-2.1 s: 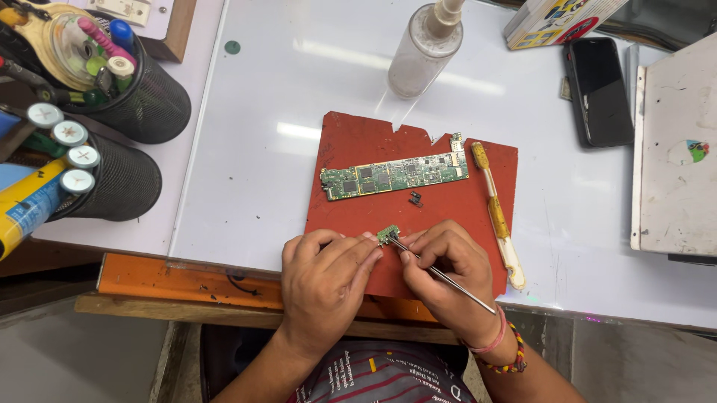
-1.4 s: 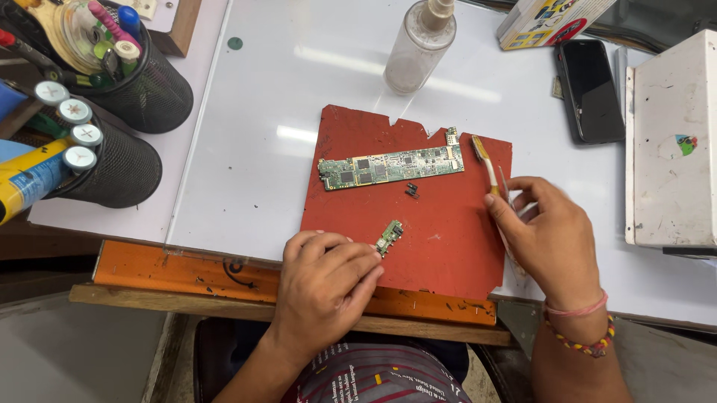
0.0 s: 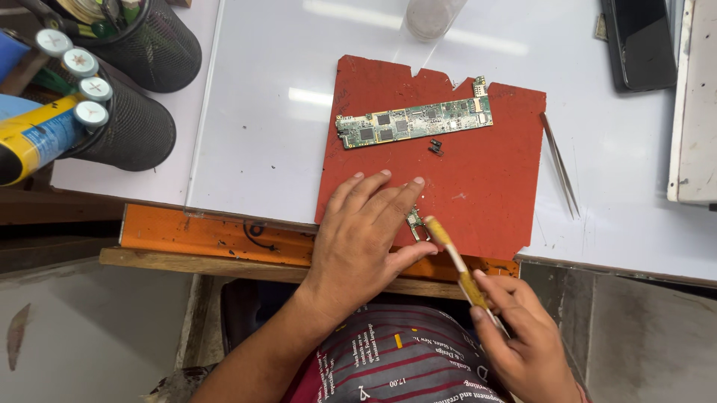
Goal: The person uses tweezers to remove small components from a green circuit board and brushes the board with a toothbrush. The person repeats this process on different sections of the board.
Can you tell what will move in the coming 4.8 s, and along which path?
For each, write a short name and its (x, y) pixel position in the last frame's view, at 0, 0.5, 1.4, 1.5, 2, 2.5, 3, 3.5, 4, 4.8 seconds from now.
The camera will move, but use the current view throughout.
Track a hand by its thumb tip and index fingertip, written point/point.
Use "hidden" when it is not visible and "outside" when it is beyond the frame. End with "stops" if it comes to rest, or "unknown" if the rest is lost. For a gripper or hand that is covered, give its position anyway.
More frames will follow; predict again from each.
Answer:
yellow and white toothbrush: (470, 288) (457, 281) (441, 281) (444, 281) (449, 282) (443, 273) (459, 280) (464, 272) (467, 266) (583, 119)
small green circuit board: (416, 224) (420, 217) (411, 217) (410, 217) (408, 219) (407, 219) (407, 223) (410, 226) (404, 223) (403, 211)
left hand: (437, 253)/(418, 177) (433, 256)/(416, 171) (423, 264)/(407, 176) (424, 266)/(406, 176) (425, 270)/(401, 178) (425, 270)/(399, 175) (427, 269)/(399, 178) (429, 269)/(401, 181) (412, 258)/(404, 179) (401, 242)/(404, 182)
right hand: (475, 316)/(475, 276) (458, 308)/(448, 271) (447, 321)/(443, 277) (445, 317)/(440, 273) (454, 322)/(444, 275) (454, 318)/(444, 272) (461, 320)/(447, 265) (458, 314)/(457, 255) (463, 303)/(459, 254) (579, 168)/(605, 146)

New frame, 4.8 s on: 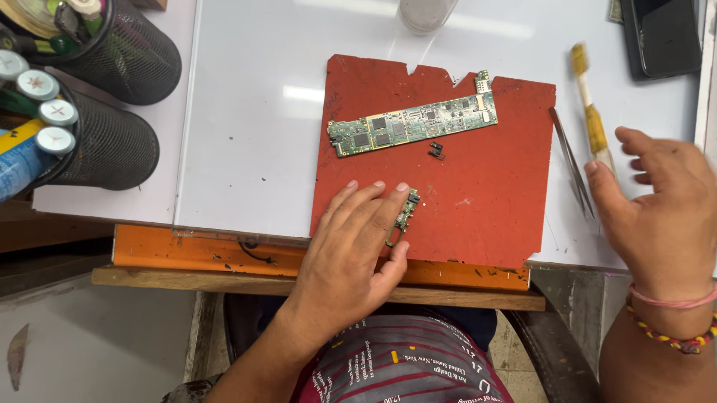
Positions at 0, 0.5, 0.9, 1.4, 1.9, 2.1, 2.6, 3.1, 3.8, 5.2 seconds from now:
metal tweezers: (572, 165) (590, 147) (539, 103) (525, 115) (523, 129) (517, 137) (516, 136) (510, 135) (510, 138) (474, 152)
small green circuit board: (404, 215) (412, 211) (414, 209) (413, 210) (410, 211) (411, 210) (411, 207) (406, 206) (403, 201) (416, 225)
small black square component: (436, 149) (436, 149) (436, 149) (436, 149) (435, 169) (431, 181) (405, 183) stops
tiny metal clip: hidden hidden hidden hidden (443, 176) (440, 187) (439, 187) (434, 185) (440, 194) (432, 221)
left hand: (404, 247)/(404, 185) (404, 243)/(410, 188) (406, 241)/(414, 195) (405, 243)/(412, 197) (418, 226)/(413, 174) (420, 206)/(429, 167) (404, 194)/(408, 166) (397, 241)/(395, 221) (397, 229)/(394, 200) (385, 235)/(409, 216)
right hand: (591, 161)/(620, 137) (579, 158)/(574, 143) (514, 124)/(525, 104) (489, 140)/(502, 120) (492, 154)/(506, 135) (488, 165)/(501, 147) (488, 163)/(500, 143) (481, 161)/(494, 143) (484, 167)/(499, 148) (465, 184)/(470, 151)

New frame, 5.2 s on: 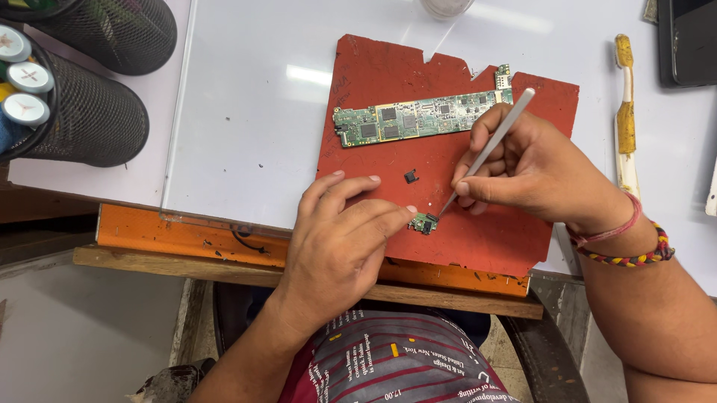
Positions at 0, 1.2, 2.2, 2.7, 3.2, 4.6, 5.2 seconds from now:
metal tweezers: (486, 152) (480, 156) (486, 154) (488, 156) (493, 153) (494, 157) (515, 148)
left hand: (384, 231)/(412, 213) (404, 240)/(428, 225) (404, 233)/(427, 219) (403, 233)/(424, 221) (405, 235)/(424, 224) stops
right hand: (471, 183)/(479, 149) (464, 186)/(474, 151) (469, 184)/(481, 151) (469, 185)/(482, 153) (477, 182)/(486, 150) (476, 187)/(486, 157) (489, 184)/(497, 163)

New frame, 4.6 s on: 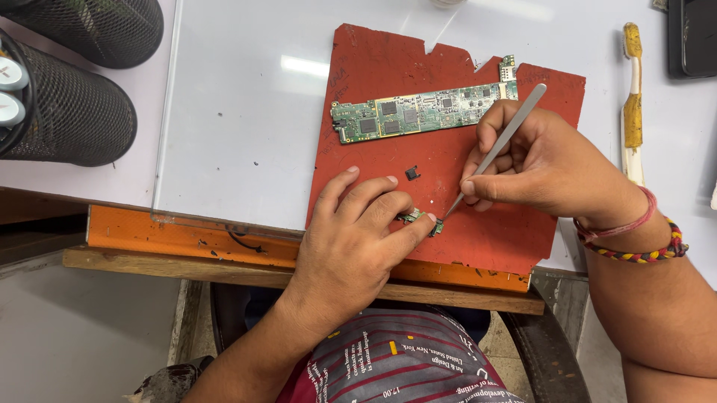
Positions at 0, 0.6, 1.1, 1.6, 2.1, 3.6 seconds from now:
metal tweezers: (495, 151) (517, 142) (508, 237) (499, 230) (494, 231) (512, 163)
left hand: (408, 233)/(425, 219) (408, 237)/(425, 221) (411, 236)/(426, 219) (409, 235)/(424, 218) (395, 224)/(422, 199) (392, 212)/(404, 184)
right hand: (477, 182)/(488, 151) (491, 179)/(499, 157) (493, 246)/(457, 233) (480, 236)/(443, 223) (474, 239)/(438, 224) (471, 176)/(477, 163)

